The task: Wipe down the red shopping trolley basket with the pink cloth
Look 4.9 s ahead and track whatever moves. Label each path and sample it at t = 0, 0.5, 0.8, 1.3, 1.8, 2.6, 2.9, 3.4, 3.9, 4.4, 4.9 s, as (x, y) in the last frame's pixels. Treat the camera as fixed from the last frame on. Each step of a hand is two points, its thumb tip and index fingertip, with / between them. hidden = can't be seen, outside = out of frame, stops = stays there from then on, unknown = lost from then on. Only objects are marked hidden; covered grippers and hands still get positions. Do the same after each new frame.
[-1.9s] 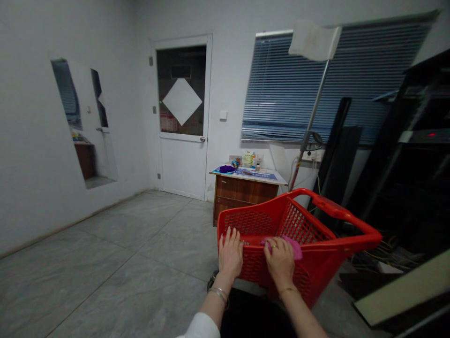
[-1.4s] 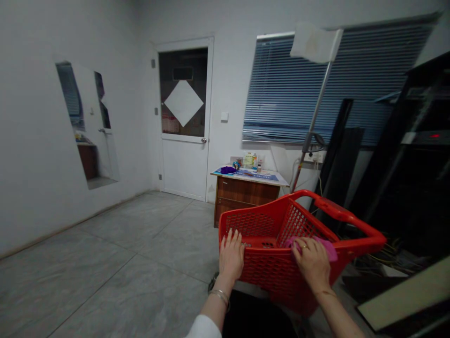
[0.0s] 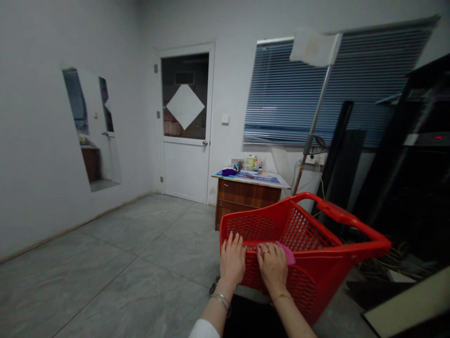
pink cloth: (280, 252) (310, 251) (278, 251) (312, 251) (279, 251) (271, 250) (316, 250) (270, 246) (319, 245) (269, 246) (306, 246)
right hand: (260, 250)/(259, 245) (288, 249)/(288, 243) (257, 252)/(256, 245) (294, 250)/(294, 244) (261, 250)/(260, 247) (256, 250)/(255, 245) (297, 248)/(297, 243) (256, 245)/(255, 241) (302, 240)/(303, 237) (254, 244)/(254, 241) (285, 241)/(287, 239)

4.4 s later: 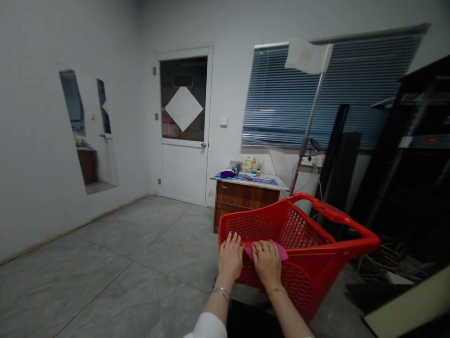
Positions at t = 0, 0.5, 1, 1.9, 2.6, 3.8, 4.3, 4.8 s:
pink cloth: (269, 250) (306, 249) (278, 249) (284, 250) (268, 250) (300, 250) (278, 250) (315, 248)
right hand: (254, 247)/(253, 244) (285, 244)/(286, 243) (266, 247)/(264, 244) (271, 246)/(270, 245) (255, 247)/(254, 245) (286, 246)/(285, 243) (263, 247)/(262, 245) (298, 246)/(297, 242)

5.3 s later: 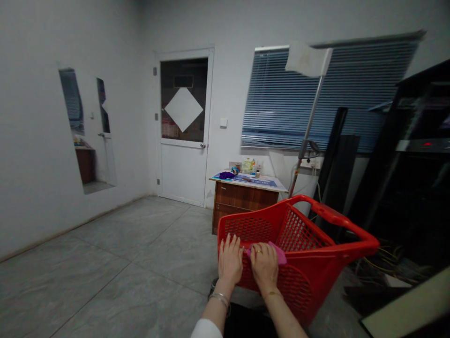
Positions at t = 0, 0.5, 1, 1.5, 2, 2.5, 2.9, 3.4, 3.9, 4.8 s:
pink cloth: (268, 252) (320, 251) (264, 252) (318, 252) (274, 252) (348, 247) (345, 246) (339, 249) (328, 247) (312, 240)
red shopping trolley: (288, 253) (288, 253) (290, 254) (288, 254) (287, 254) (287, 253) (287, 252) (284, 254) (266, 251) (245, 244)
left hand: (241, 248)/(241, 239) (241, 249)/(241, 238) (241, 248)/(240, 239) (242, 248)/(241, 238) (240, 248)/(240, 239) (240, 248)/(241, 239) (259, 244)/(256, 232) (268, 251)/(267, 241) (240, 242)/(241, 234) (279, 236)/(279, 227)
right hand: (256, 249)/(254, 246) (302, 246)/(302, 244) (248, 249)/(247, 246) (297, 246)/(298, 244) (263, 250)/(260, 246) (330, 243)/(331, 240) (323, 243)/(325, 242) (310, 246)/(312, 243) (313, 244)/(312, 242) (290, 236)/(289, 233)

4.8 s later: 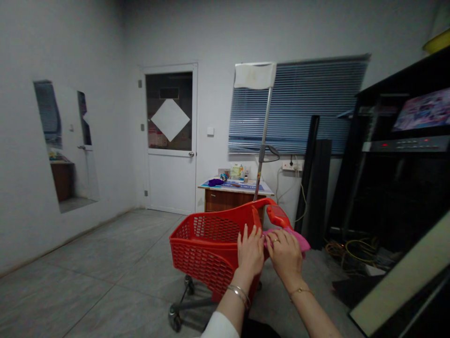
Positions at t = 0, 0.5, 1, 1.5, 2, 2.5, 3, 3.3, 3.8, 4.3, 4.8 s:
pink cloth: (289, 239) (289, 239) (293, 239) (286, 242) (288, 246) (248, 251) (264, 233) (265, 235) (269, 238) (283, 241) (272, 240)
red shopping trolley: (231, 250) (231, 250) (230, 252) (227, 252) (227, 254) (236, 246) (254, 248) (260, 250) stops
left hand: (262, 239)/(263, 230) (260, 239)/(260, 229) (263, 241)/(264, 230) (263, 242)/(264, 232) (263, 246)/(267, 236) (228, 238)/(236, 233) (243, 236)/(242, 226) (237, 235)/(239, 227) (240, 232)/(240, 225) (242, 233)/(242, 223) (242, 234)/(244, 226)
right hand: (271, 238)/(270, 235) (269, 240)/(267, 235) (276, 239)/(274, 234) (283, 237)/(280, 233) (282, 241)/(281, 240) (254, 246)/(251, 246) (252, 238)/(251, 229) (260, 237)/(257, 233) (251, 240)/(247, 229) (273, 239)/(271, 229) (259, 239)/(256, 235)

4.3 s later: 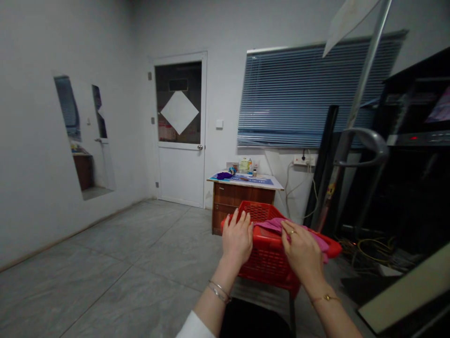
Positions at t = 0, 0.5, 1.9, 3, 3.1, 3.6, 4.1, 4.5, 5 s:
pink cloth: (294, 234) (282, 233) (298, 231) (306, 235) (312, 236) (298, 233) (283, 231) (298, 233) (313, 237)
right hand: (284, 231)/(281, 222) (269, 231)/(266, 227) (282, 231)/(279, 220) (290, 232)/(289, 222) (294, 231)/(293, 222) (282, 232)/(281, 222) (266, 231)/(265, 222) (281, 231)/(280, 222) (298, 233)/(297, 224)

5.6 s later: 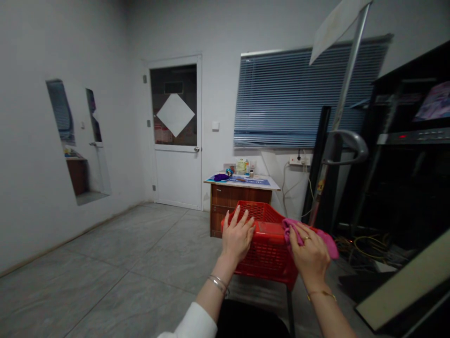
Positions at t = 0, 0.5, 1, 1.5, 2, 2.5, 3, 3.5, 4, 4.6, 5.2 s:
pink cloth: (311, 237) (285, 230) (283, 230) (306, 236) (314, 237) (296, 232) (288, 231) (292, 234) (308, 235) (312, 237) (307, 234)
right hand: (292, 232)/(293, 224) (269, 232)/(267, 223) (268, 231)/(267, 224) (287, 231)/(287, 224) (295, 232)/(295, 224) (282, 234)/(279, 225) (271, 232)/(269, 224) (275, 231)/(274, 224) (289, 230)/(291, 225) (295, 232)/(296, 226) (291, 232)/(290, 225)

